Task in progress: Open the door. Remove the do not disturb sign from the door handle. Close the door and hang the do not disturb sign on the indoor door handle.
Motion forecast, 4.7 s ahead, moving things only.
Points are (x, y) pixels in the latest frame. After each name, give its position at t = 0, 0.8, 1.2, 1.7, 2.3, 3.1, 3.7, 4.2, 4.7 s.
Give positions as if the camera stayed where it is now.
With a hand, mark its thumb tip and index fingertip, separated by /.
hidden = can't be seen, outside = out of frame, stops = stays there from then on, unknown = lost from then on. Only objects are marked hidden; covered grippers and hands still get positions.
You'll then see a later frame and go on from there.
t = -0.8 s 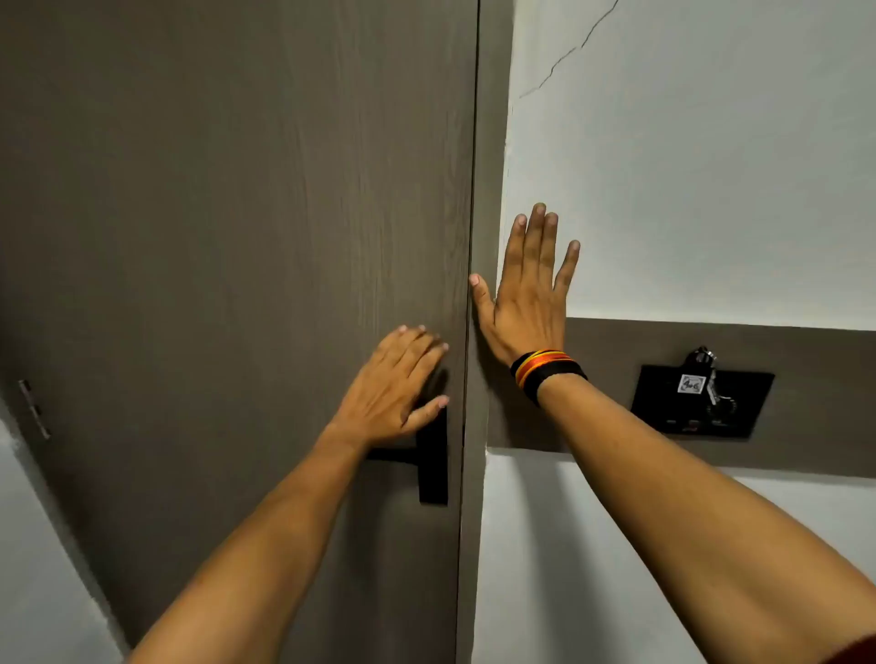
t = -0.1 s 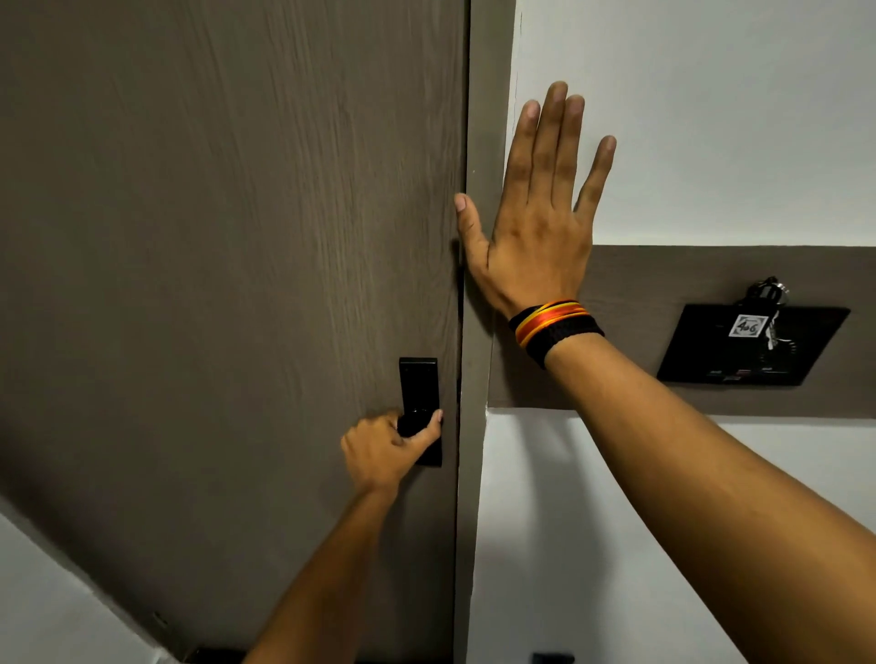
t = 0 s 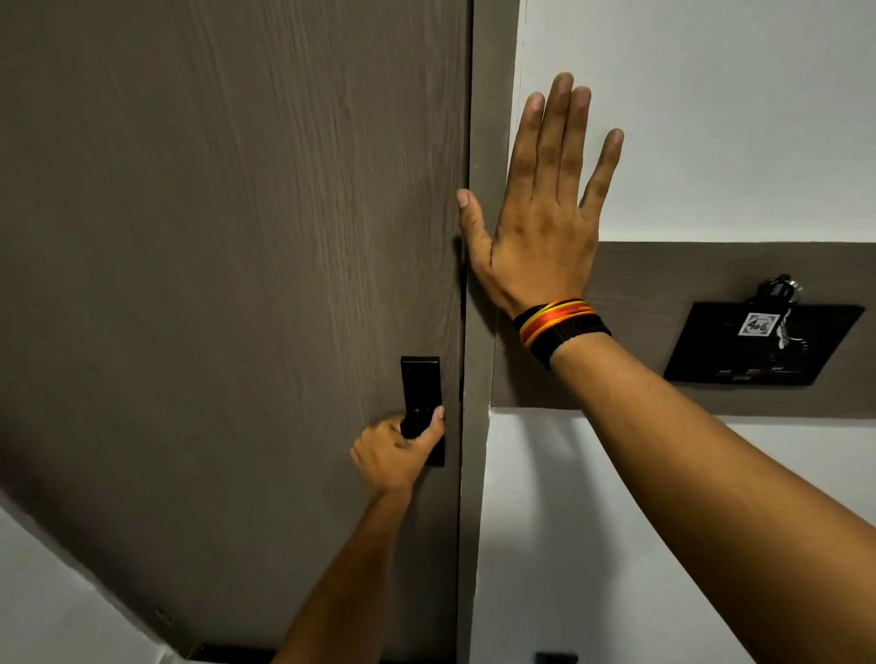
brown wooden door with black handle: (249, 294) (198, 323) (191, 366) (71, 467) outside outside (133, 384) (229, 320) (276, 306)
white do not disturb sign: hidden hidden hidden hidden outside (319, 557) (515, 353) (626, 305) (627, 316)
left hand: (440, 409)/(416, 451) (423, 485)/(364, 515) (383, 563)/(329, 569) outside outside outside (371, 597)/(286, 611) (430, 481)/(357, 498) (437, 426)/(396, 472)
right hand: (468, 177)/(552, 100) (505, 389)/(508, 336) (447, 526)/(423, 507) outside/(371, 656) outside (263, 465)/(307, 466) (549, 289)/(547, 268) (623, 211)/(628, 204) (613, 232)/(620, 220)

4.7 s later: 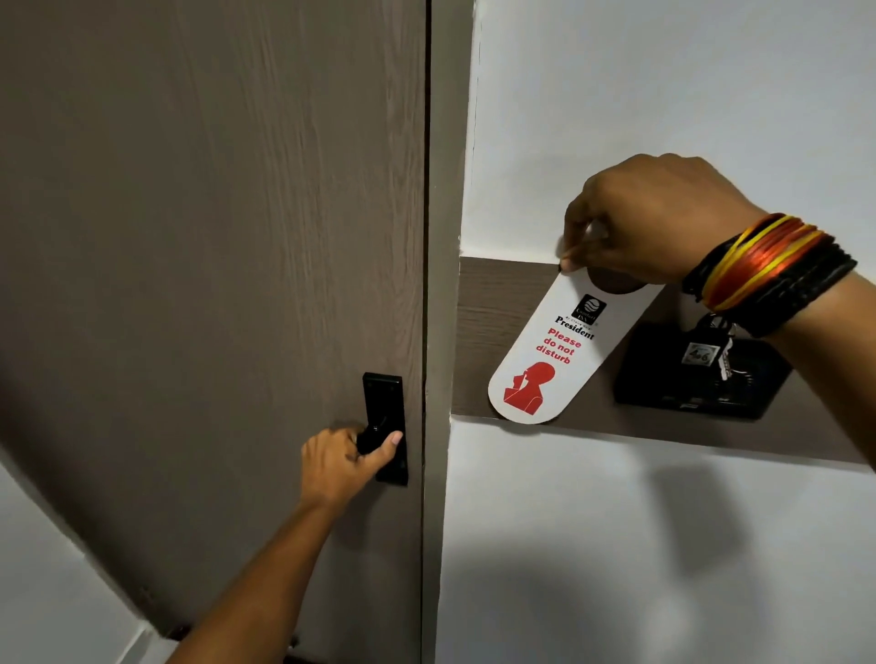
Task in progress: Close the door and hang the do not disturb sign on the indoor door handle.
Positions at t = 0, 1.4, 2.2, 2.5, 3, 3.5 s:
brown wooden door with black handle: (226, 301) (174, 300) (174, 300) (174, 300) hidden hidden
white do not disturb sign: (569, 337) (541, 339) (690, 394) outside outside outside
left hand: (395, 427)/(356, 468) (399, 386)/(389, 399) (622, 385)/(633, 408) (869, 489)/(857, 484) outside outside
right hand: (560, 257)/(568, 246) (517, 263)/(530, 248) (728, 454)/(720, 431) outside outside outside

